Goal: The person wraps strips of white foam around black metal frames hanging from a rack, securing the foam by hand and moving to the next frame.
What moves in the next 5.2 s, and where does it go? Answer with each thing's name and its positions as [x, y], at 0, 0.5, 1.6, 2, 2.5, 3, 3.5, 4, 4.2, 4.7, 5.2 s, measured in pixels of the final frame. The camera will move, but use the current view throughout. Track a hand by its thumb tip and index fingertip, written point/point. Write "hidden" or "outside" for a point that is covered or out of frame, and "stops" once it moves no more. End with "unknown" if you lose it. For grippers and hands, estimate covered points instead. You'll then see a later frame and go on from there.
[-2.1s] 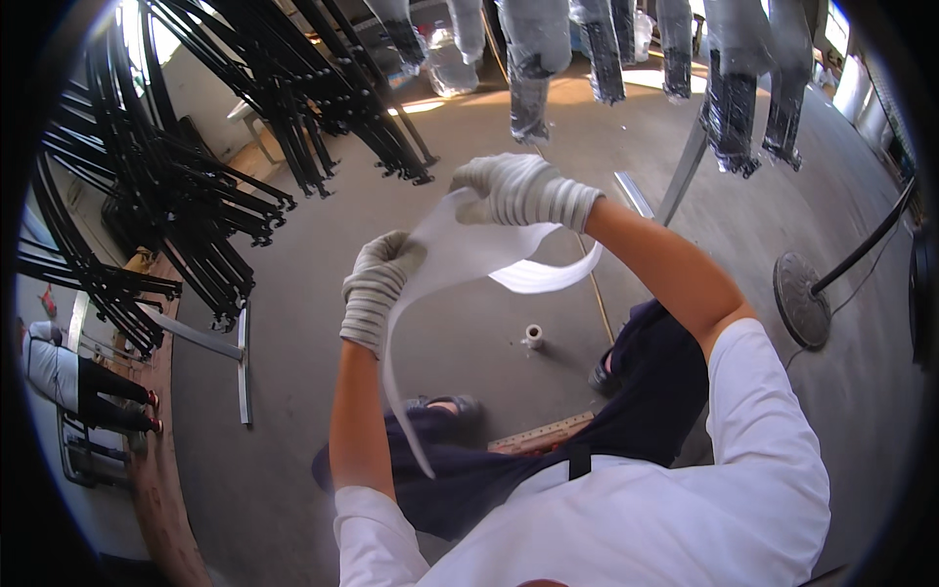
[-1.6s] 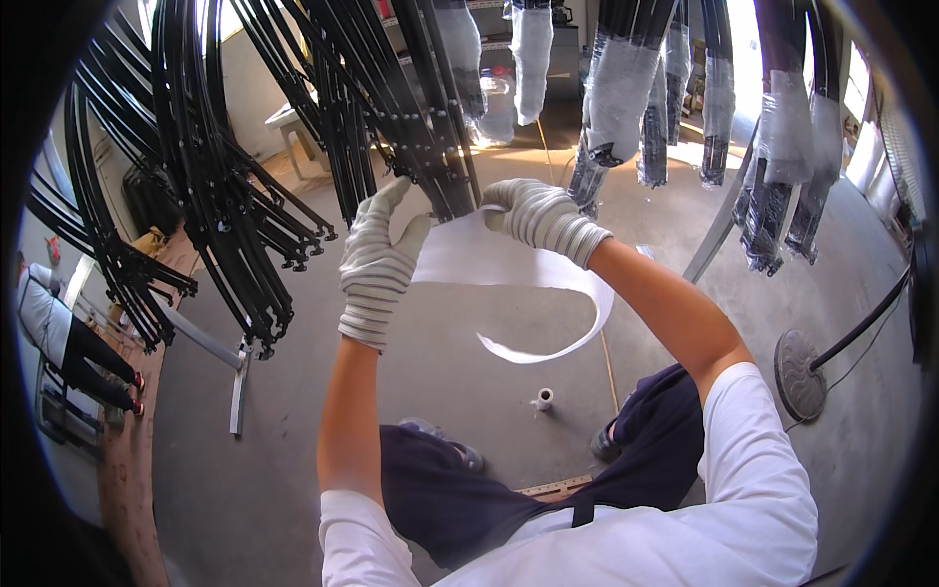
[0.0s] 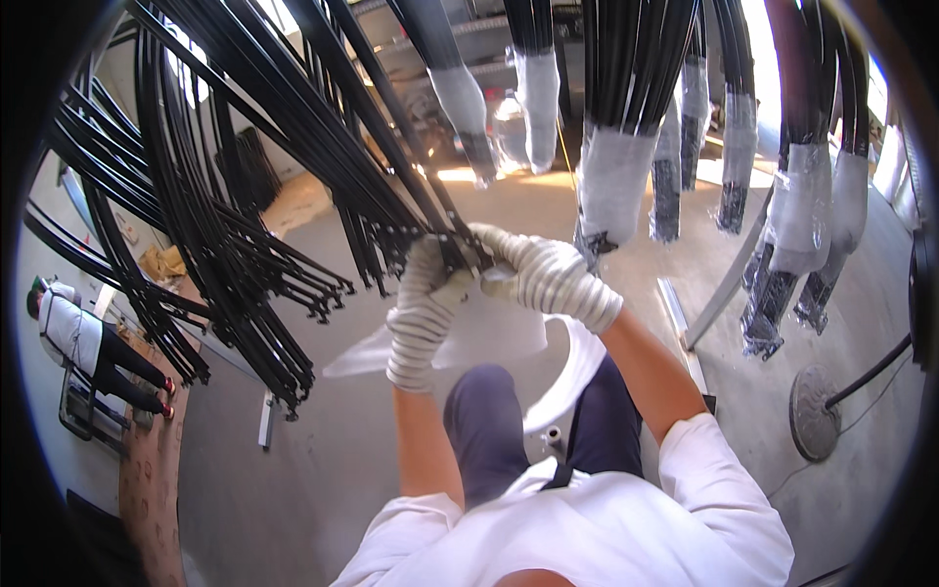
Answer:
white foam strip: [502, 326] [514, 328] [616, 305] [667, 294] [644, 302] [570, 313] [558, 327] [559, 360] [559, 357] [527, 395] [537, 392]
bundle of curved black metal frames: [352, 147] [387, 198] [370, 202] [377, 208] [357, 204] [359, 218] [360, 214] [401, 221] stops
left hand: [465, 272]/[455, 246] [461, 265]/[447, 245] [449, 269]/[441, 261] [437, 269]/[442, 259] [411, 265]/[417, 261] [432, 288]/[438, 283] [431, 294]/[436, 278] [460, 341]/[453, 316] [451, 330]/[445, 315] [407, 323]/[416, 321] [473, 322]/[468, 317]
right hand: [487, 278]/[478, 231] [514, 289]/[494, 260] [633, 272]/[618, 265] [689, 245]/[676, 231] [650, 271]/[644, 229] [524, 279]/[526, 275] [535, 282]/[528, 281] [523, 317]/[508, 313] [514, 322]/[497, 313] [498, 350]/[490, 340] [493, 330]/[482, 317]

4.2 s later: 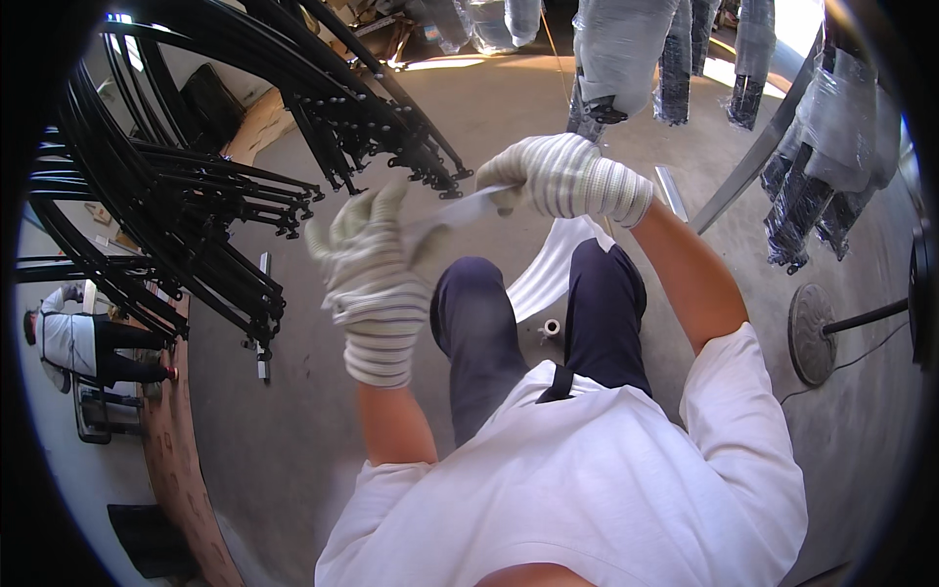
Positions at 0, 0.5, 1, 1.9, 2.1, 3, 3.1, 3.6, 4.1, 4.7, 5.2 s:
white foam strip: [560, 247] [526, 293] [536, 289] [533, 150] [536, 140] [517, 138] [504, 154] [489, 175] [435, 163] [447, 175] [469, 151]
bundle of curved black metal frames: [345, 91] [345, 91] [345, 91] [339, 71] [354, 71] [336, 110] [326, 118] [326, 125] [310, 133] [315, 104] [303, 69]
left hand: [427, 222]/[418, 205] [380, 221]/[391, 217] [455, 209]/[448, 205] [434, 129]/[389, 129] [434, 140]/[414, 137] [417, 160]/[418, 145] [411, 159]/[413, 146] [414, 150]/[420, 150] [389, 185]/[383, 177] [366, 134]/[349, 129] [344, 131]/[329, 133]
right hand: [504, 206]/[483, 198] [487, 240]/[476, 230] [480, 218]/[467, 203] [484, 111]/[490, 106] [473, 103]/[470, 92] [468, 126]/[469, 111] [460, 125]/[454, 117] [424, 132]/[415, 121] [344, 103]/[332, 90] [398, 120]/[372, 94] [425, 96]/[421, 83]

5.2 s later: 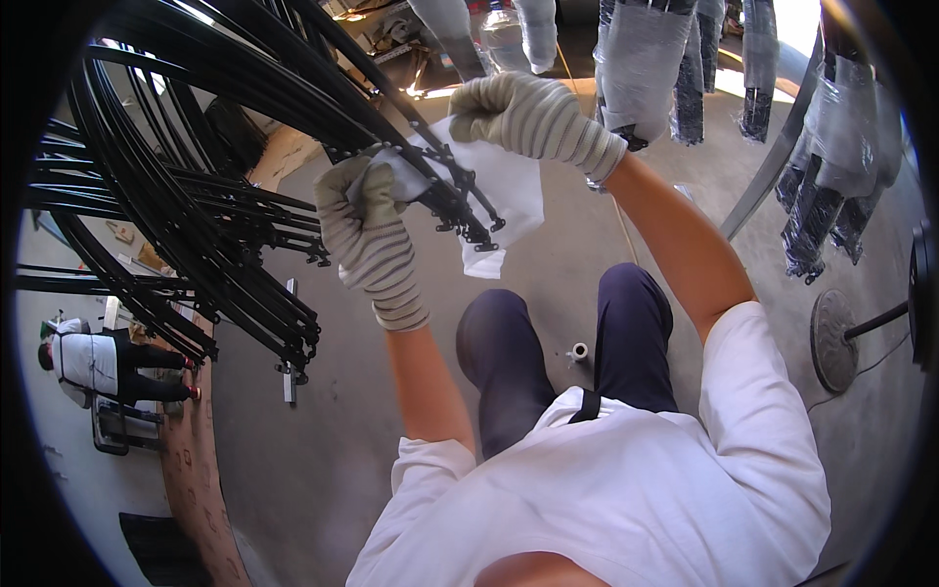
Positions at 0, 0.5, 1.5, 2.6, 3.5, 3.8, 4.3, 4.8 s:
white foam strip: [502, 183] [503, 203] [504, 228] [532, 215] [500, 214] [508, 208] [518, 201] [529, 189]
bundle of curved black metal frames: [345, 106] [340, 117] [342, 116] [382, 97] [324, 119] [341, 127] [372, 130] [406, 129]
left hand: [382, 165]/[367, 167] [388, 178]/[369, 170] [379, 163]/[356, 155] [440, 150]/[425, 115] [341, 204]/[344, 169] [365, 216]/[350, 193] [464, 208]/[450, 205] [482, 193]/[458, 192]
right hand: [457, 130]/[452, 117] [416, 141]/[417, 122] [403, 155]/[387, 131] [455, 128]/[465, 96] [376, 153]/[361, 154] [385, 154]/[370, 149] [406, 152]/[400, 149] [435, 144]/[435, 143]

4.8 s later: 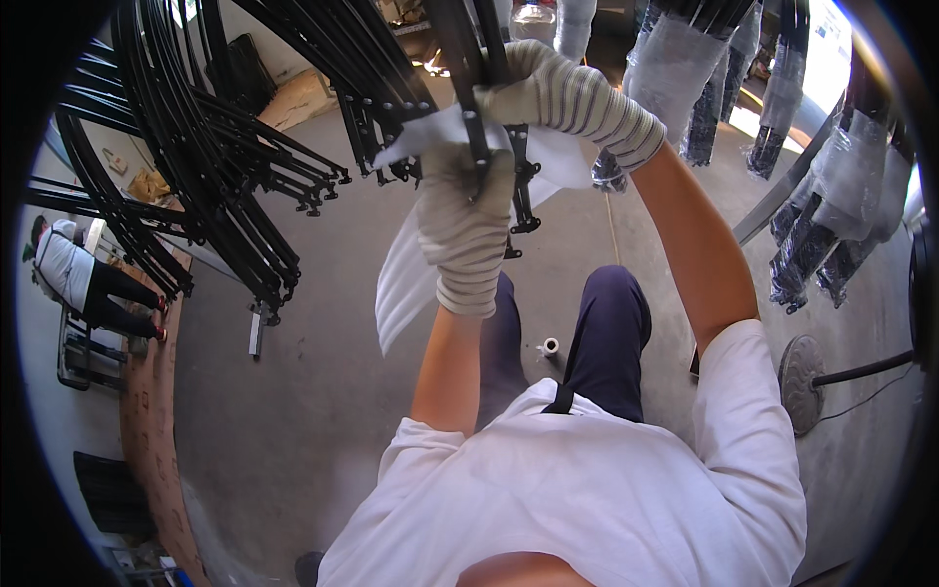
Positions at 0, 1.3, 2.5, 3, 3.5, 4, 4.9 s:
white foam strip: [546, 164] [520, 210] [519, 225] [511, 223] [505, 190] [510, 178] [512, 180]
bundle of curved black metal frames: [440, 81] [387, 65] [423, 73] [389, 60] [384, 50] [374, 56] [367, 48]
left hand: [502, 156]/[478, 151] [462, 168]/[440, 149] [457, 140]/[461, 116] [422, 142]/[432, 112] [379, 124]/[403, 104] [400, 138]/[394, 115] [411, 140]/[403, 119]
right hand: [465, 102]/[463, 101] [467, 147]/[459, 128] [481, 142]/[469, 93] [457, 148]/[462, 111] [484, 136]/[456, 118] [458, 90]/[446, 79] [444, 85]/[428, 78]

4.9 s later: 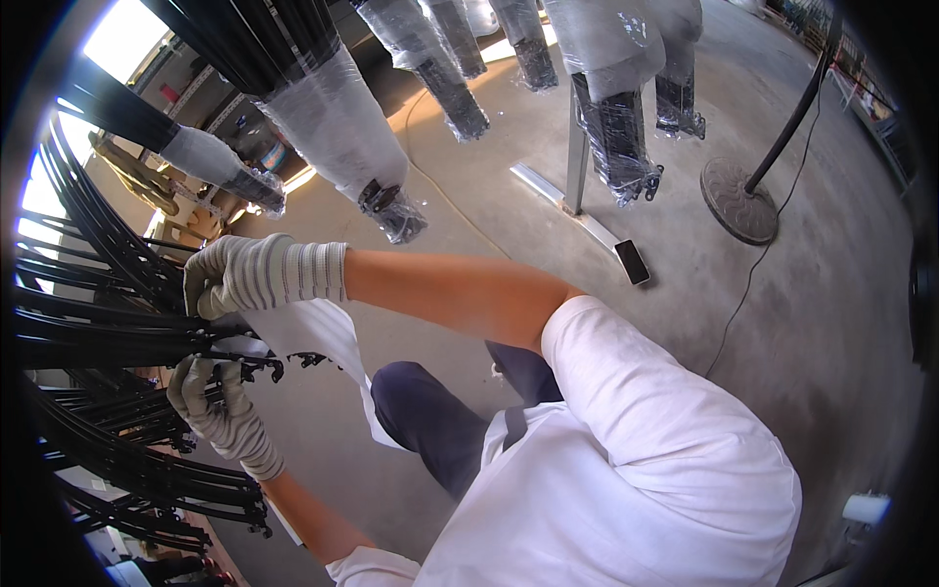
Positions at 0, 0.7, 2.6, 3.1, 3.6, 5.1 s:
white foam strip: [311, 329] [294, 310] [310, 394] [302, 396] [314, 391] [295, 361]
bundle of curved black metal frames: [147, 335] [149, 314] [150, 297] [154, 303] [149, 298] [156, 302]
left hand: [226, 364]/[206, 359] [235, 390]/[218, 386] [264, 367]/[242, 355] [270, 367]/[243, 360] [285, 374]/[266, 366] [252, 379]/[249, 371]
right hand: [207, 312]/[195, 315] [213, 292]/[200, 291] [228, 346]/[221, 318] [226, 344]/[225, 318] [222, 339]/[229, 313] [213, 334]/[211, 306]

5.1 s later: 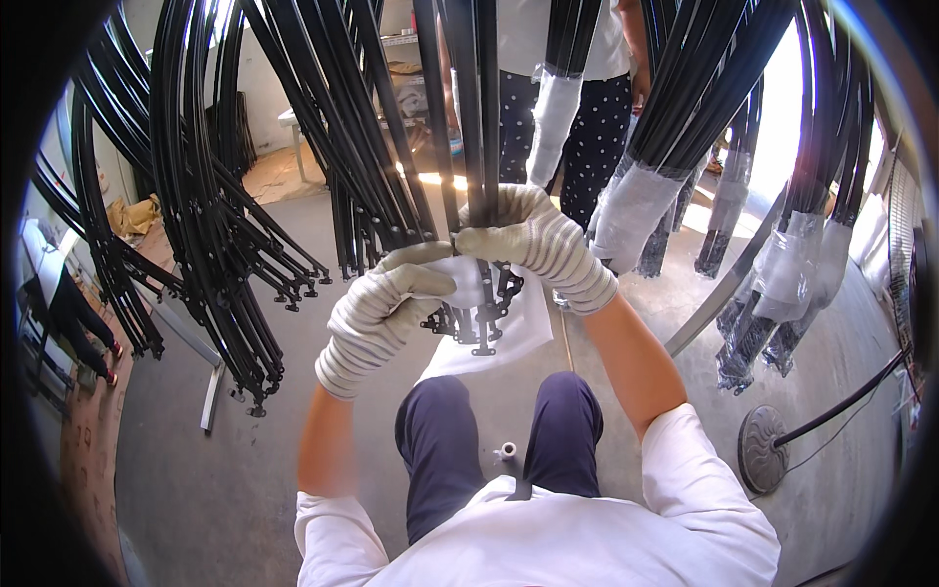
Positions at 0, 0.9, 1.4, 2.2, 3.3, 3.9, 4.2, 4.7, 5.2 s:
white foam strip: [499, 320] [483, 313] [473, 322] [453, 309] [499, 274] [466, 280] [474, 301] [481, 312] [484, 322]
bundle of curved black metal frames: [425, 169] [438, 181] [415, 179] [400, 171] [399, 177] [366, 154] [366, 140] [372, 132] [380, 137]
left hand: [436, 299]/[448, 292] [438, 316]/[445, 308] [435, 269]/[443, 253] [408, 256]/[418, 235] [439, 260]/[428, 237] [417, 245]/[409, 238] [414, 246]/[414, 241] [411, 247]/[424, 237] [419, 241]/[428, 224]
right hand: [462, 242]/[461, 222] [491, 231]/[484, 221] [497, 263]/[475, 229] [480, 307]/[481, 285] [479, 239]/[469, 227] [463, 228]/[454, 218] [454, 231]/[446, 221] [461, 234]/[443, 221] [462, 236]/[445, 225]

